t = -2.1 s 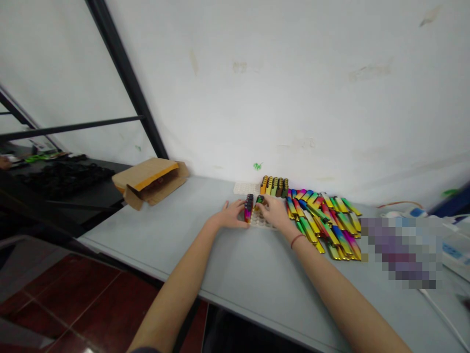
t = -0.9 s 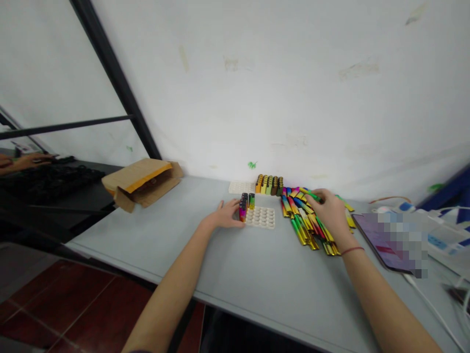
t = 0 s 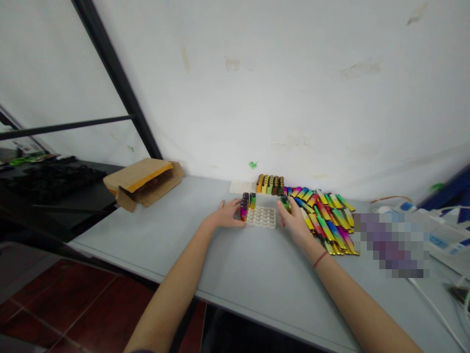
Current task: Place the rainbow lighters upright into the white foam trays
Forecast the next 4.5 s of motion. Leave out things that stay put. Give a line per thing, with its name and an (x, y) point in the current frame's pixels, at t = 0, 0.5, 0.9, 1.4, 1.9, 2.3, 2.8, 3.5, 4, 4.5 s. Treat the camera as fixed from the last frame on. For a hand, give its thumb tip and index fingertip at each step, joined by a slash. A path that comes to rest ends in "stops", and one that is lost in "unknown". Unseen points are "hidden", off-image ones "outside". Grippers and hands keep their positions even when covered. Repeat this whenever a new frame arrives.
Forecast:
green-gold rainbow lighter: (286, 204) (288, 213) (289, 213) (287, 213) (285, 213) (262, 202) (253, 205) stops
red-gold rainbow lighter: hidden hidden hidden hidden hidden hidden hidden (322, 207) (323, 207) (301, 200)
right hand: (278, 201)/(280, 207) (289, 204)/(289, 219) (293, 202)/(290, 217) unknown

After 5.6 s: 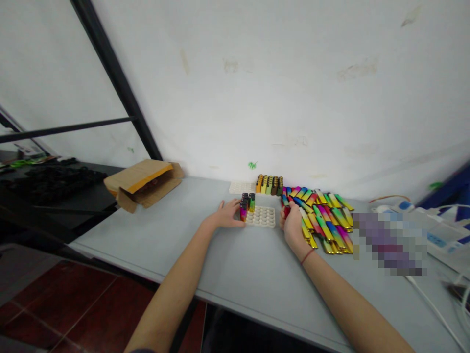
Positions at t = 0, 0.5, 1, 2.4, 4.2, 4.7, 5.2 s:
red-gold rainbow lighter: hidden hidden (279, 210) (251, 207) stops
blue-gold rainbow lighter: hidden hidden hidden (286, 196) hidden (285, 213) (274, 213)

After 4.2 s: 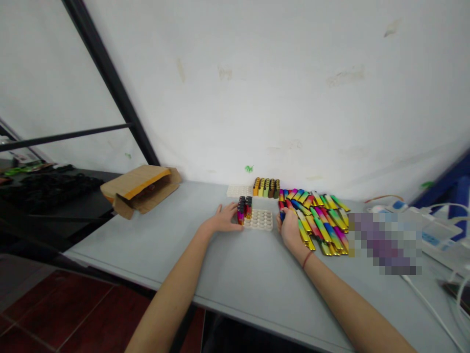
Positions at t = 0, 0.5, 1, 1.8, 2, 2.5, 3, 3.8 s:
blue-gold rainbow lighter: hidden (283, 216) (271, 215) (252, 215) (252, 214) (247, 215) stops
green-gold rainbow lighter: hidden hidden hidden hidden hidden hidden (341, 213) (274, 204)

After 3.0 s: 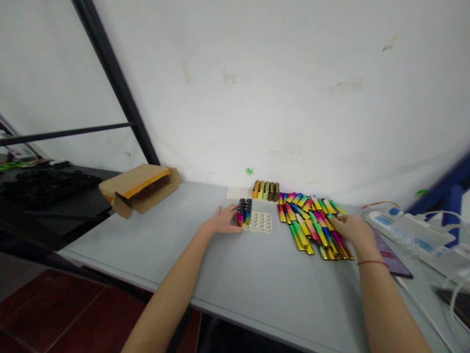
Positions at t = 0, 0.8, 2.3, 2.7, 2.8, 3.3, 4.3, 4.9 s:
green-gold rainbow lighter: (339, 218) (274, 207) (282, 215) (282, 216) (282, 216) (274, 214) (246, 220) (245, 219)
right hand: (333, 220)/(335, 224) (272, 207)/(268, 204) (284, 207)/(279, 215) unknown

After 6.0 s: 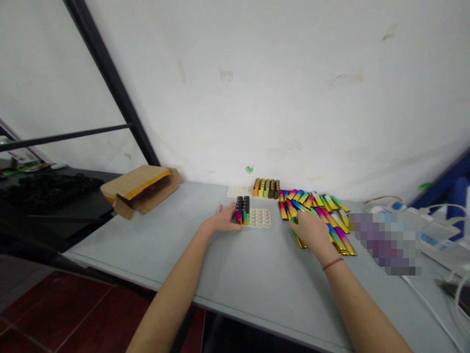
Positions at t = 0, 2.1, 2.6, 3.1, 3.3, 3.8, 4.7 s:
green-gold rainbow lighter: (295, 223) hidden hidden (276, 213) (270, 202) (255, 203) (253, 204)
green-gold rainbow lighter: hidden hidden hidden (298, 234) (298, 234) (298, 234) (292, 224)

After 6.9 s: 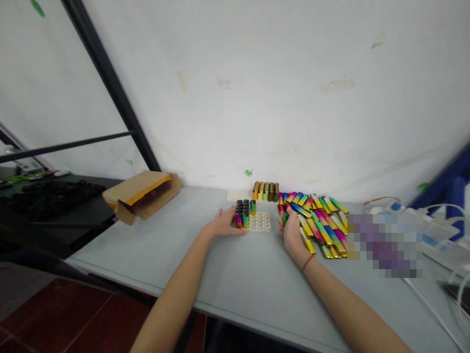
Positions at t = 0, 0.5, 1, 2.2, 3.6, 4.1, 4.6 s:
green-gold rainbow lighter: hidden hidden (277, 214) (253, 212) stops

